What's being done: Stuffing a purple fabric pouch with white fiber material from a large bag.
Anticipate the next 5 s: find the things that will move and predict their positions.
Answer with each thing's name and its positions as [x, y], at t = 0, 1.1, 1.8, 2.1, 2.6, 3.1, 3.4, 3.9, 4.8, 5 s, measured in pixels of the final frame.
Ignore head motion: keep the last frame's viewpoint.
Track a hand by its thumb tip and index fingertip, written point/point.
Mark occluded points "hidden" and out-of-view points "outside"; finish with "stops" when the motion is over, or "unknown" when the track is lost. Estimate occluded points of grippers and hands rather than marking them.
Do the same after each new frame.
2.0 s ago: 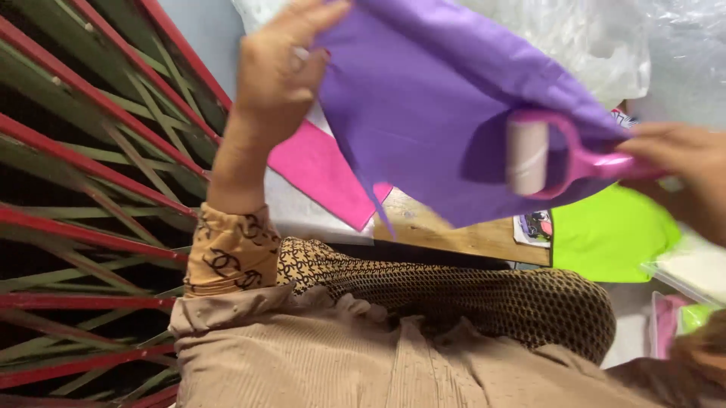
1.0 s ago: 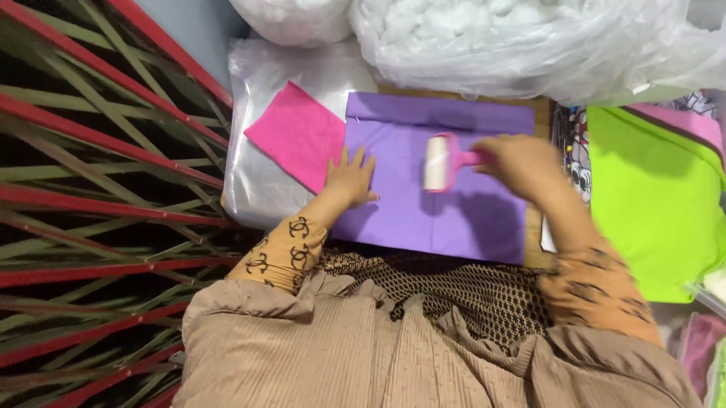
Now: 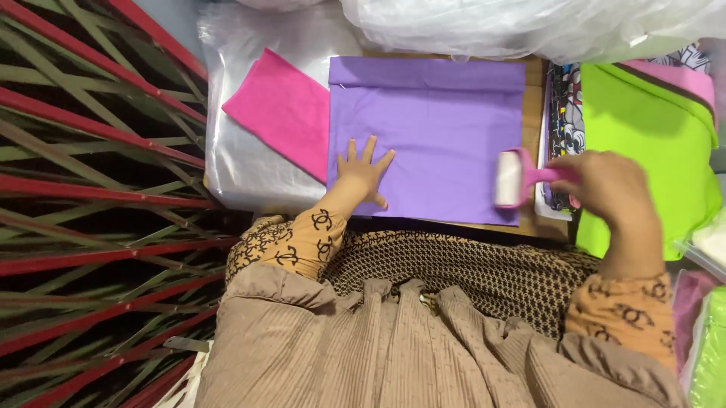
purple fabric pouch: [427, 138] [425, 137] [424, 140] [424, 140] [424, 140] [421, 138] [440, 138] [547, 71] [467, 108] [472, 109]
pink lint roller: [525, 177] [545, 179] [608, 129] [645, 126] [628, 132] stops
left hand: [386, 210]/[392, 151] [376, 196]/[371, 137] [394, 96]/[398, 95] [398, 91]/[399, 91] [496, 118]/[501, 109] [441, 94]/[448, 79] [397, 64]/[406, 58] [338, 75]/[360, 32] [434, 145]/[442, 146] [444, 146]/[447, 155]
right hand: [543, 186]/[545, 175] [560, 182]/[573, 171] [630, 159]/[638, 145] [654, 156]/[667, 150] [517, 124]/[528, 93] [469, 82]/[466, 84] [540, 66]/[537, 67] [718, 95]/[703, 90] [443, 137]/[448, 123] [444, 144]/[444, 137]

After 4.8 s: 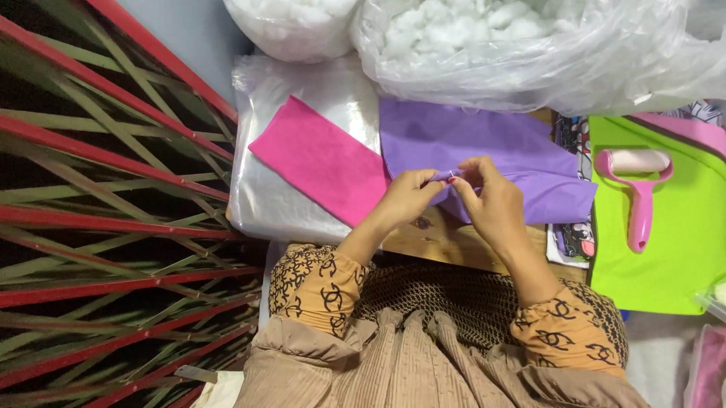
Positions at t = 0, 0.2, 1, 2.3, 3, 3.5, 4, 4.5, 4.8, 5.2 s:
purple fabric pouch: [476, 156] [480, 158] [471, 160] [492, 153] [475, 178] [493, 171] [524, 184] [499, 180] [484, 183] [500, 186]
left hand: [444, 188]/[453, 189] [454, 190]/[457, 198] [378, 161]/[372, 166] [355, 144]/[370, 141] [381, 186]/[389, 174] [403, 178]/[406, 146] [417, 198]/[421, 171] [408, 157]/[428, 156] [402, 147]/[419, 152] [395, 187]/[392, 175]
right hand: [454, 181]/[459, 168] [455, 187]/[455, 180] [545, 181]/[553, 188] [627, 167]/[613, 161] [590, 215]/[570, 198] [600, 200]/[595, 179] [662, 165]/[672, 163] [576, 206]/[568, 184] [587, 180]/[579, 174] [629, 157]/[608, 162]

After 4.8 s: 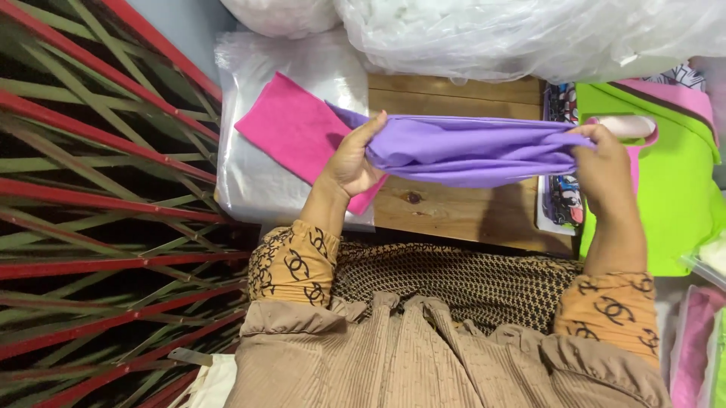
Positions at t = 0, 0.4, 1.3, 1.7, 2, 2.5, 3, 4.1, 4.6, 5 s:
purple fabric pouch: [471, 148] [485, 151] [480, 160] [465, 150] [466, 152] [472, 158] [479, 157] [495, 127] [462, 168] [480, 147]
left hand: [387, 116]/[406, 121] [383, 161]/[380, 149] [391, 151]/[400, 155] [354, 118]/[377, 121] [381, 148]/[373, 118] [382, 165]/[382, 156] [390, 147]/[396, 139] [376, 149]/[382, 146] [388, 184]/[393, 172] [395, 146]/[401, 146]
right hand: [572, 146]/[564, 140] [611, 118]/[592, 125] [576, 129]/[567, 131] [569, 128]/[574, 133] [556, 165]/[574, 121] [565, 151]/[566, 152] [587, 148]/[582, 146] [589, 115]/[578, 113] [516, 159]/[534, 120] [568, 144]/[571, 122]

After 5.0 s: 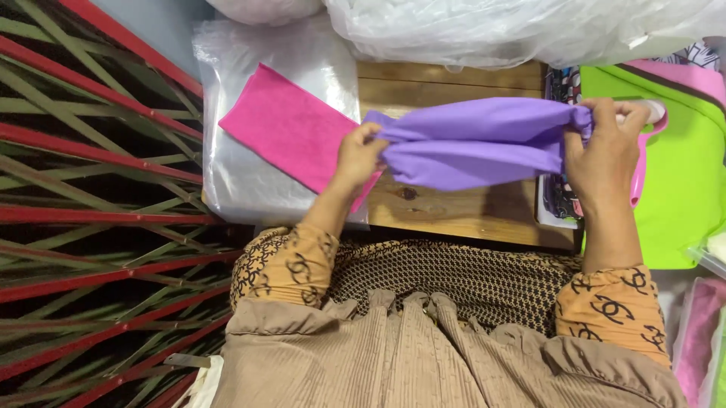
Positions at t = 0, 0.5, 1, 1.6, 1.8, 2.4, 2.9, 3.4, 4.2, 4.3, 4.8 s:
purple fabric pouch: [476, 142] [453, 138] [474, 148] [475, 137] [473, 147] [477, 136] [468, 143] [469, 146] [468, 150] [466, 148] [459, 156]
left hand: [387, 142]/[393, 141] [360, 110]/[366, 104] [362, 150]/[383, 144] [402, 141]/[397, 120] [388, 150]/[385, 134] [360, 119]/[362, 110] [379, 159]/[376, 155] [375, 158]/[390, 137] [391, 164]/[399, 121] [385, 160]/[394, 117] [388, 174]/[401, 162]
right hand: [572, 136]/[575, 113] [566, 142]/[559, 126] [582, 142]/[569, 120] [547, 131]/[542, 121] [554, 136]/[564, 110] [584, 131]/[598, 106] [558, 158]/[565, 151] [543, 164]/[549, 138] [535, 162]/[541, 117] [524, 167]/[536, 115] [518, 169]/[522, 123]

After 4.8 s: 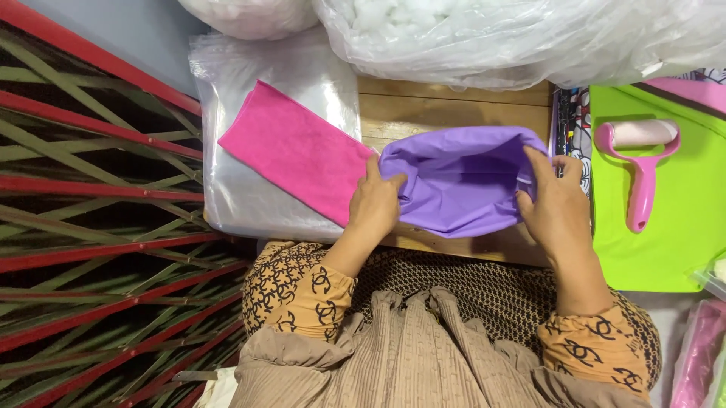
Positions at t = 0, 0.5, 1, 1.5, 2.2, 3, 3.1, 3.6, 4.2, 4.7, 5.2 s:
purple fabric pouch: [463, 181] [462, 187] [480, 168] [476, 179] [475, 180] [470, 199] [469, 197] [473, 192] [474, 194] [476, 190] [472, 198]
left hand: [391, 198]/[404, 184] [403, 189]/[409, 183] [377, 167]/[377, 137] [364, 171]/[368, 144] [379, 190]/[382, 179] [394, 193]/[398, 182] [393, 190]/[396, 179] [396, 184]/[399, 176] [396, 190]/[397, 173] [422, 180]/[427, 170] [413, 189]/[411, 188]
right hand: [523, 196]/[529, 149] [541, 193]/[527, 168] [591, 177]/[598, 169] [566, 184]/[574, 172] [577, 174]/[575, 179] [516, 227]/[526, 183] [524, 225]/[526, 176] [529, 212]/[531, 169] [528, 220]/[533, 175] [524, 196]/[523, 165] [513, 216]/[525, 191]

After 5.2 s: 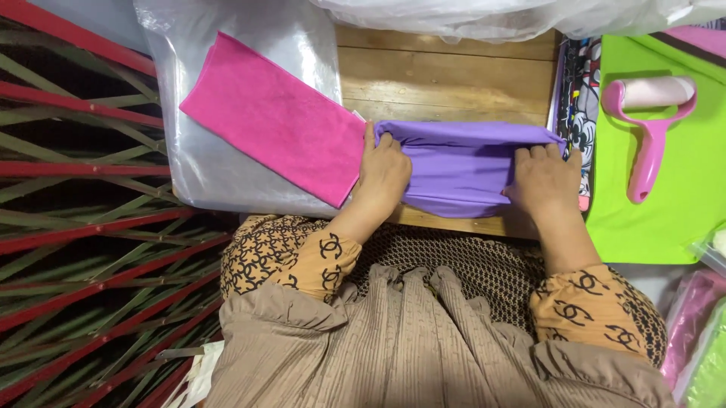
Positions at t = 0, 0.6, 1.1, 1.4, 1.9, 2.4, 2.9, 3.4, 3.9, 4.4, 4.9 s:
purple fabric pouch: [465, 168] [460, 164] [460, 167] [459, 169] [453, 167] [451, 165] [451, 159] [443, 161] stops
left hand: [401, 159]/[399, 157] [410, 146]/[407, 147] [410, 153]/[410, 156] [409, 160]/[407, 162] [416, 154]/[415, 154] [411, 148]/[415, 141] [415, 198]/[421, 153] [448, 36]/outside [421, 26]/outside [420, 36]/outside [414, 36]/outside
right hand: [508, 185]/[522, 159] [500, 195]/[506, 154] [504, 185]/[512, 179] [506, 184]/[513, 177] [487, 202]/[488, 151] [486, 196]/[485, 142] [468, 199]/[466, 137] [467, 66]/[468, 8] [446, 12]/outside [491, 20]/outside [443, 37]/[435, 5]

